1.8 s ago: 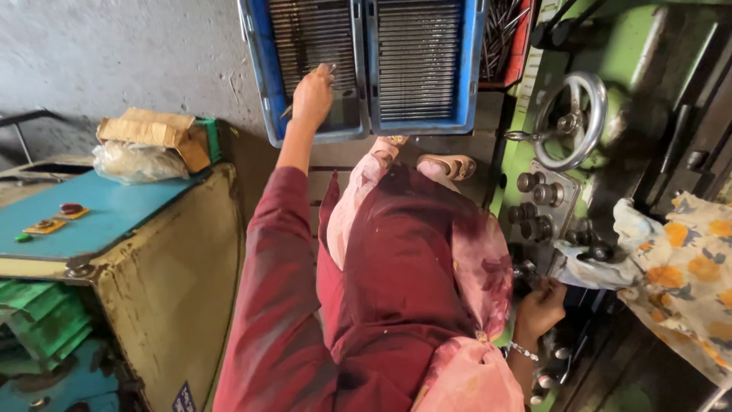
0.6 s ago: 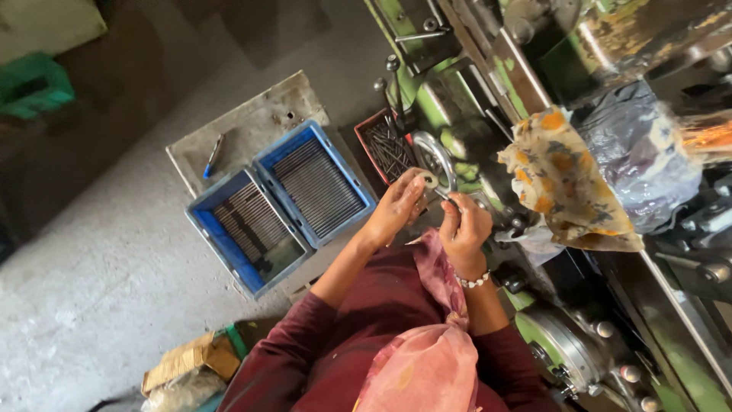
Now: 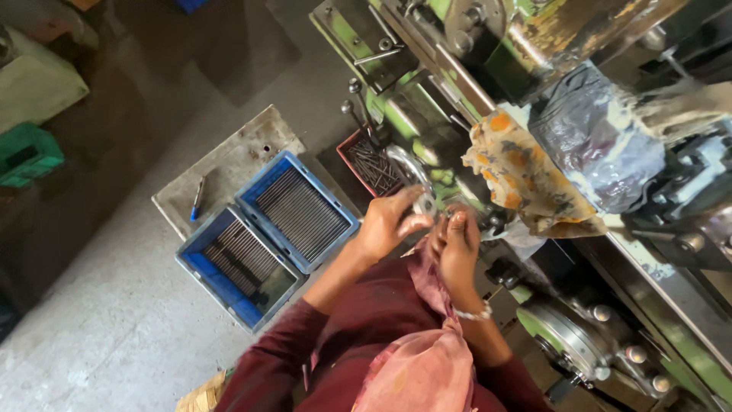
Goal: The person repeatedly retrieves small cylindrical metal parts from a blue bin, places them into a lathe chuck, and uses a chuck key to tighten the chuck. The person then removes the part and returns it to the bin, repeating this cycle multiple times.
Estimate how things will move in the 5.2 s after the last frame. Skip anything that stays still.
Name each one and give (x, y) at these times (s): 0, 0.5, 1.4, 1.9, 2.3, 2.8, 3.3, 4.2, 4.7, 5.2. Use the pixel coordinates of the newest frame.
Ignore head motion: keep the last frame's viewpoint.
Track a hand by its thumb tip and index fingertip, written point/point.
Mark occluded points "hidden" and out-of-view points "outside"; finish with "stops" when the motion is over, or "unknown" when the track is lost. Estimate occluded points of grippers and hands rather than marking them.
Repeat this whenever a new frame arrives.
thin steel rod: hidden hidden (602, 28) hidden hidden hidden hidden outside (610, 22) (604, 3)
thin steel rod: (686, 76) (686, 76) (686, 76) (686, 76) (686, 76) (686, 76) (686, 76) (686, 76) (686, 76) outside
metal clamp collar: (424, 205) (500, 136) outside outside outside outside outside outside hidden hidden
metal clamp collar: (668, 55) (668, 55) (668, 55) (668, 55) (668, 55) (668, 55) (668, 55) (668, 55) (668, 55) outside
small metal tightening key: (446, 214) (507, 162) (679, 14) (693, 46) (710, 40) outside outside outside hidden hidden
left hand: (430, 223)/(424, 194) (461, 251)/(487, 231) outside/(632, 12) outside outside/(687, 22) outside outside outside outside outside
right hand: (462, 216)/(447, 216) (464, 236)/(473, 264) (679, 32)/(706, 20) (691, 57)/(704, 53) (708, 63)/(725, 49) outside outside outside outside outside

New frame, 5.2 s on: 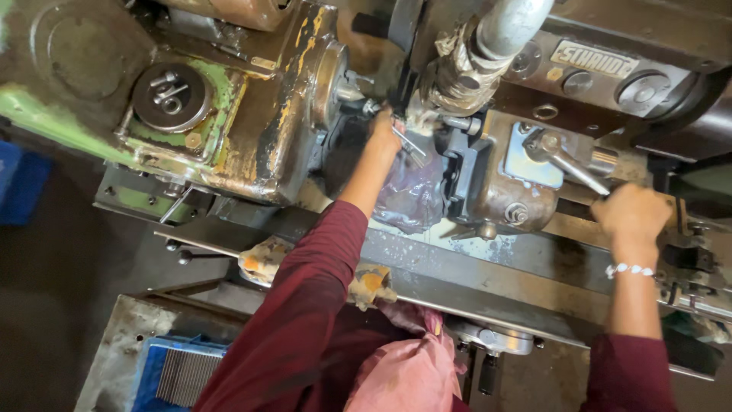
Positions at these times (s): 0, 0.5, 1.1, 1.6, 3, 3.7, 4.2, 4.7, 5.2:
thin steel rod: (407, 141) (402, 129) (410, 113) (421, 132) stops
thin steel rod: (407, 116) (393, 124) (403, 119) hidden outside outside outside hidden hidden
metal clamp collar: hidden hidden (371, 108) (382, 124) stops
metal clamp collar: (371, 108) (374, 108) (378, 128) (382, 148) outside outside outside hidden hidden
tailstock lever with black knob: (583, 174) (596, 168) (589, 169) (622, 193) hidden hidden hidden hidden hidden
left hand: (388, 98)/(391, 108) (378, 106)/(375, 104) (376, 109)/(378, 106) (394, 147)/(389, 146) outside outside (253, 409)/(253, 407) (237, 392)/(238, 388) outside
right hand: (596, 207)/(622, 208) (622, 189)/(641, 192) (612, 199)/(632, 201) outside outside outside outside/(346, 403) outside outside

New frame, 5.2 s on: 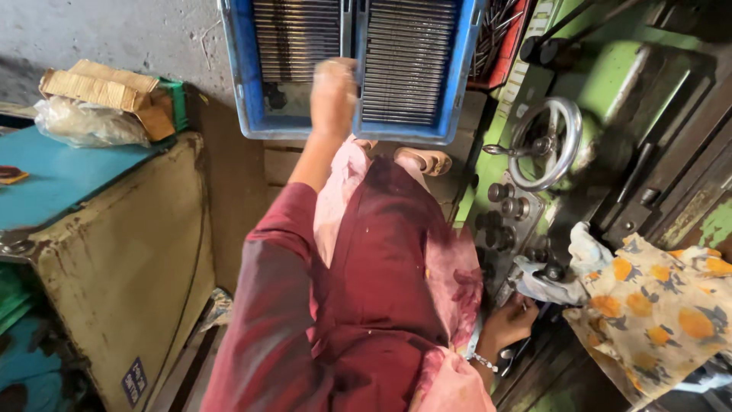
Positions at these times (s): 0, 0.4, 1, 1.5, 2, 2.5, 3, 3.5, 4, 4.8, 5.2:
thin steel rod: hidden hidden hidden (364, 127) (532, 115) (551, 157) (573, 205) (599, 262) (675, 270) hidden hidden
metal clamp collar: hidden hidden hidden (415, 72) (563, 88) (679, 251) (677, 286) (666, 364) outside outside outside
small metal tightening key: hidden hidden hidden (526, 244) (577, 257) (684, 295) (660, 316) hidden hidden outside outside
left hand: (348, 82)/(354, 68) (320, 84)/(320, 80) (332, 84)/(332, 85) (408, 95)/(422, 69) (562, 93)/(571, 106) (675, 248)/(662, 251) (685, 287)/(680, 285) (641, 375)/(696, 357) outside outside outside
right hand: (520, 293)/(524, 296) (516, 288)/(521, 290) (514, 286)/(519, 287) (521, 236)/(524, 237) (578, 247)/(582, 247) (684, 298)/(688, 293) (658, 316)/(672, 319) (623, 329)/(605, 321) (653, 338)/(632, 334) outside outside

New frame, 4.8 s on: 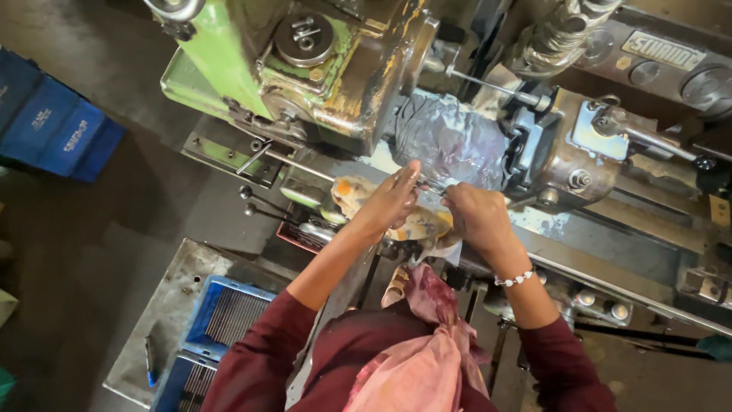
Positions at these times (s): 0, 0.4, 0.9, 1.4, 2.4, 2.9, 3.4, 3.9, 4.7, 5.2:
thin steel rod: (483, 84) (483, 84) (483, 84) (483, 84) (462, 39) (463, 24) (459, 36) (457, 59) hidden hidden
thin steel rod: hidden hidden hidden (486, 45) (480, 10) (480, 2) (476, 12) (488, 86) stops
metal clamp collar: (450, 70) (450, 70) (450, 70) (450, 70) (438, 17) hidden hidden hidden (325, 145) (330, 274)
metal clamp collar: (419, 181) (428, 100) (524, 14) hidden hidden outside outside (457, 78) stops
small metal tightening key: (438, 189) (457, 146) (550, 72) hidden hidden hidden hidden (719, 83) hidden hidden
tailstock lever with black knob: (657, 143) (657, 143) (657, 143) (616, 79) (605, 95) (605, 91) (602, 96) (702, 149) stops
left hand: (415, 166)/(420, 186) (453, 137)/(431, 128) (533, 63)/(522, 72) (475, 27)/(472, 32) (439, 13)/(438, 11) (438, 7)/(438, 10) (433, 27)/(431, 25) (425, 41)/(425, 34) (351, 144)/(330, 138) (348, 260)/(337, 269)
right hand: (441, 202)/(448, 197) (461, 151)/(467, 141) (548, 58)/(550, 90) (649, 35)/(668, 40) (638, 80)/(651, 80) (635, 84)/(645, 83) (626, 94)/(640, 95) (710, 100)/(709, 106) (529, 222)/(533, 214) (401, 261)/(399, 273)

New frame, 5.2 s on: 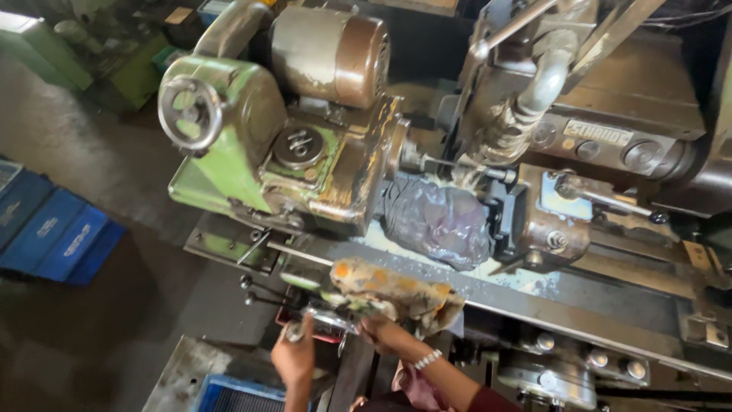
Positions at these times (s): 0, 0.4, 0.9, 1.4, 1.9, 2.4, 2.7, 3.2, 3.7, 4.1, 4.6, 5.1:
thin steel rod: hidden (299, 374) (296, 385) (278, 375) (276, 388) (275, 396) (235, 365) hidden hidden hidden hidden hidden
metal clamp collar: (295, 332) (320, 353) (309, 360) (323, 382) (295, 348) (282, 357) (248, 337) hidden hidden hidden hidden outside
small metal tightening key: hidden (347, 348) hidden hidden hidden (412, 325) hidden hidden hidden hidden hidden hidden
left hand: (310, 317)/(300, 326) (332, 337)/(324, 350) (318, 342)/(315, 355) (332, 363)/(320, 374) (308, 336)/(311, 344) (288, 359)/(289, 355) (250, 341)/(250, 339) (275, 359)/(242, 362) (299, 397)/(286, 398) outside outside outside
right hand: (362, 316)/(361, 329) (347, 331)/(344, 338) (339, 338)/(338, 349) (336, 357)/(348, 371) (318, 346)/(319, 350) (402, 323)/(407, 320) (455, 352)/(459, 351) (463, 374)/(466, 372) (444, 356)/(447, 353) (447, 358)/(448, 355) (449, 359)/(451, 357) (429, 355)/(432, 352)

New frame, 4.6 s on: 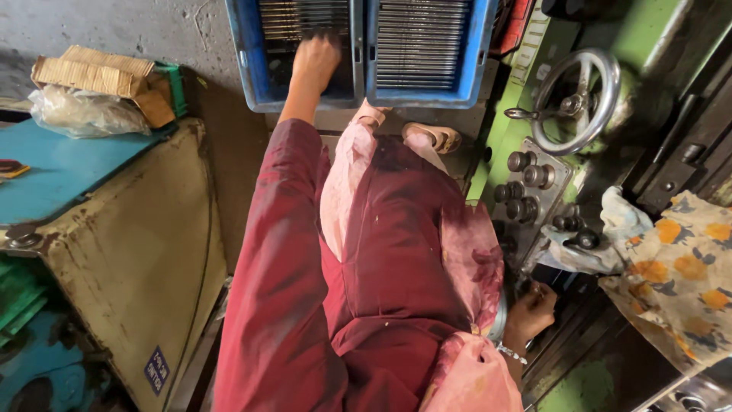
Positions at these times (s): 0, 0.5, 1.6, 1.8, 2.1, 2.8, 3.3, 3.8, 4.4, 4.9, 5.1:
thin steel rod: hidden (279, 87) hidden hidden hidden (686, 321) outside outside outside hidden hidden
metal clamp collar: hidden (317, 33) (613, 223) (594, 230) (636, 262) (679, 409) outside outside outside outside outside
small metal tightening key: hidden hidden (635, 264) (631, 282) (651, 312) hidden hidden outside outside outside outside
left hand: (325, 54)/(328, 50) (320, 41)/(318, 38) (626, 225)/(594, 227) (615, 227)/(600, 215) (626, 282)/(638, 251) (653, 411)/(727, 402) outside outside outside outside outside
right hand: (536, 285)/(539, 285) (543, 271)/(546, 272) (627, 268)/(644, 274) (618, 276)/(641, 286) (643, 315)/(654, 309) (638, 354)/(610, 349) (631, 322)/(636, 320) outside outside outside outside

